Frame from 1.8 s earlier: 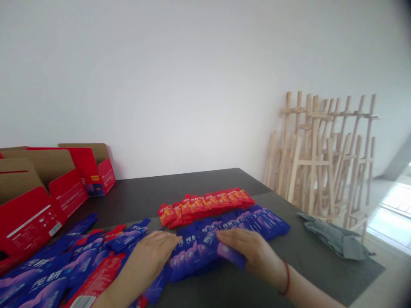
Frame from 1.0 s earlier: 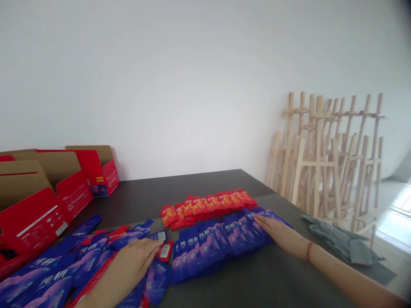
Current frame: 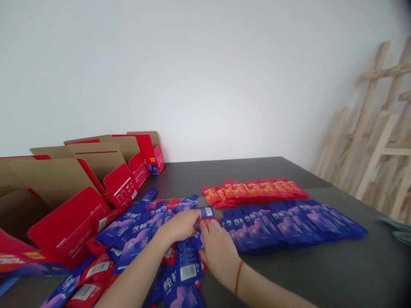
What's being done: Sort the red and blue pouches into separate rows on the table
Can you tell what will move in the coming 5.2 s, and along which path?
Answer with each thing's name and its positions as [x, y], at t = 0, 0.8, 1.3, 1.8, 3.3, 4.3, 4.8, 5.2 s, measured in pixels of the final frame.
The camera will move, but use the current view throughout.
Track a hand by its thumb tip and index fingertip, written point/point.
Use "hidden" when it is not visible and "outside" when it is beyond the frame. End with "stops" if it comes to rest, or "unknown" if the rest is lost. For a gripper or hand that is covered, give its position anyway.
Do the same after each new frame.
blue pouch: [202, 240] [225, 240] [220, 236] [238, 245] [310, 221] hidden hidden hidden
blue pouch: [202, 213] [202, 213] [202, 213] [202, 213] [199, 211] [222, 237] [233, 237] [229, 243]
left hand: [192, 232]/[199, 225] [208, 234]/[228, 228] [215, 224]/[222, 225] unknown
right hand: [203, 250]/[200, 225] [223, 228]/[214, 232] [228, 261]/[215, 241] [244, 254]/[228, 241] [303, 234]/[295, 217] [231, 221]/[233, 232] [254, 266]/[246, 226] [244, 262]/[229, 249]

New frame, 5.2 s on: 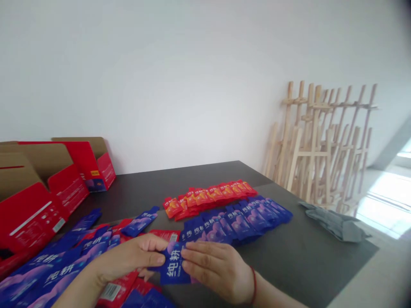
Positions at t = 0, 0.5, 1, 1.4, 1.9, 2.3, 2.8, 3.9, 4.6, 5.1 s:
blue pouch: [180, 263] [251, 214] [249, 220] [248, 221] hidden hidden hidden hidden hidden hidden
red pouch: [162, 238] [162, 238] [163, 241] [161, 241] [160, 232] [166, 240] [163, 249] [174, 211] stops
blue pouch: [140, 222] [140, 222] [140, 222] [140, 222] [140, 222] [140, 222] [140, 222] [140, 222] [142, 220] [157, 228]
left hand: [168, 259]/[163, 272] [172, 238]/[168, 250] [161, 244]/[164, 237] [148, 249]/[163, 238] [152, 235]/[154, 241] [168, 242]/[163, 243] [165, 245]/[167, 245] [173, 227]/[179, 215] [150, 226]/[150, 217] [166, 216]/[172, 215]
right hand: [197, 279]/[181, 270] [256, 218]/[243, 207] [235, 234]/[241, 216] [236, 235]/[242, 217] [210, 247]/[204, 224] [179, 226]/[174, 233] [198, 260]/[176, 246] [172, 218]/[172, 210] [172, 224]/[174, 214] [164, 229]/[160, 221]

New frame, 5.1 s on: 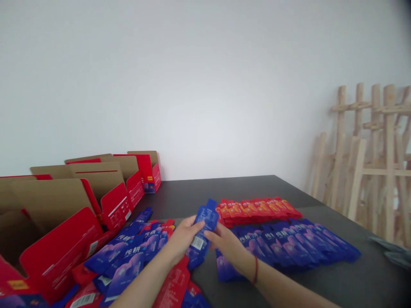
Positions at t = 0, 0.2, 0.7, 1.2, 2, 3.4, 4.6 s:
blue pouch: [203, 228] [211, 239] [206, 254] [211, 254] [267, 237] hidden hidden
blue pouch: [195, 258] [195, 258] [195, 258] [195, 258] [195, 258] [189, 240] [240, 247]
left hand: [206, 221]/[210, 222] [213, 230]/[216, 232] [206, 225]/[205, 227] [205, 225]/[204, 228] [199, 226]/[198, 228] [181, 238]/[187, 236] [204, 259]/[200, 266]
right hand: [204, 233]/[200, 225] [203, 246]/[200, 238] [203, 276]/[197, 276] [205, 269]/[209, 286] [283, 262]/[263, 234] [188, 261]/[183, 253] [249, 241]/[238, 235]

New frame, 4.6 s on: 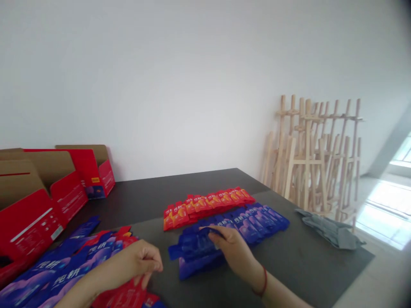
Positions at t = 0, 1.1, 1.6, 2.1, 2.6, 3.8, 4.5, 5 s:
blue pouch: hidden outside [169, 295] [167, 285] [163, 284] [224, 234] hidden hidden
red pouch: [128, 295] [128, 295] [128, 295] [128, 295] [128, 295] [128, 295] outside [143, 271]
left hand: [164, 265]/[160, 273] [165, 261]/[169, 260] [169, 265]/[174, 263] [168, 264]/[161, 282] [169, 267]/[160, 276] [168, 250]/[167, 256] [150, 249]/[152, 253] [156, 234]/[161, 243]
right hand: [209, 234]/[200, 230] outside [189, 297]/[171, 293] [193, 273]/[182, 267] [176, 299]/[162, 287] [230, 252]/[220, 233] outside [155, 271]/[144, 277]

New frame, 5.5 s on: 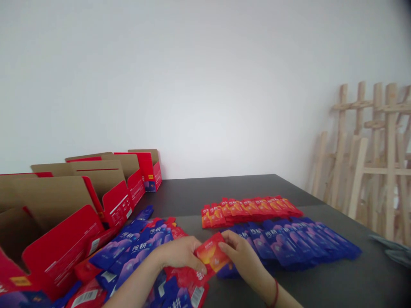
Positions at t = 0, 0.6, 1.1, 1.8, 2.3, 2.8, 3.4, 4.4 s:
red pouch: [211, 254] [210, 247] [227, 211] [217, 214] [215, 214] [215, 214] hidden hidden
red pouch: [182, 244] [182, 244] [182, 244] [182, 244] [183, 244] [209, 250] [225, 276] [247, 205]
left hand: [206, 274]/[205, 268] [203, 252]/[202, 255] [208, 229]/[212, 230] [199, 226]/[201, 225] [178, 236]/[187, 229] [199, 249]/[200, 247] [214, 253]/[208, 256] [207, 227]/[208, 232]
right hand: [219, 243]/[218, 245] [238, 256]/[219, 234] [231, 213]/[222, 207] [214, 217]/[215, 210] [184, 262]/[185, 242] [219, 241]/[208, 242] [225, 288]/[212, 274] [241, 203]/[237, 198]

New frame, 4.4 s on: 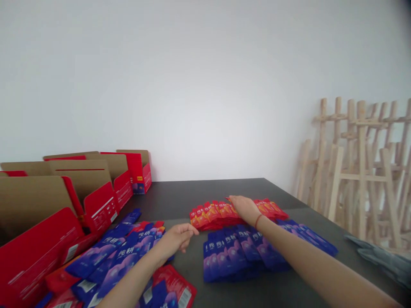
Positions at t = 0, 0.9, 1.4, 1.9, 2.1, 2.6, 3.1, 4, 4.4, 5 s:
blue pouch: [159, 297] [159, 297] outside [189, 307] [213, 271] [216, 273] [258, 242] hidden hidden hidden
red pouch: [178, 287] [178, 287] [178, 287] [178, 287] [178, 287] [178, 287] [178, 287] [178, 287] [167, 291] [204, 274]
left hand: [196, 231]/[197, 236] [191, 233]/[196, 235] [192, 235]/[198, 237] [201, 235]/[204, 241] [205, 239]/[210, 245] [209, 244]/[207, 243] [205, 238]/[205, 240] [186, 249]/[188, 250] [188, 253]/[193, 254] [204, 246]/[199, 254]
right hand: [231, 207]/[227, 201] [198, 291]/[189, 257] outside/[163, 307] [211, 298]/[199, 272] [228, 270]/[218, 250] [219, 302]/[212, 268] [266, 246]/[247, 237] [234, 299]/[220, 263] outside/[171, 285] [210, 283]/[199, 273]

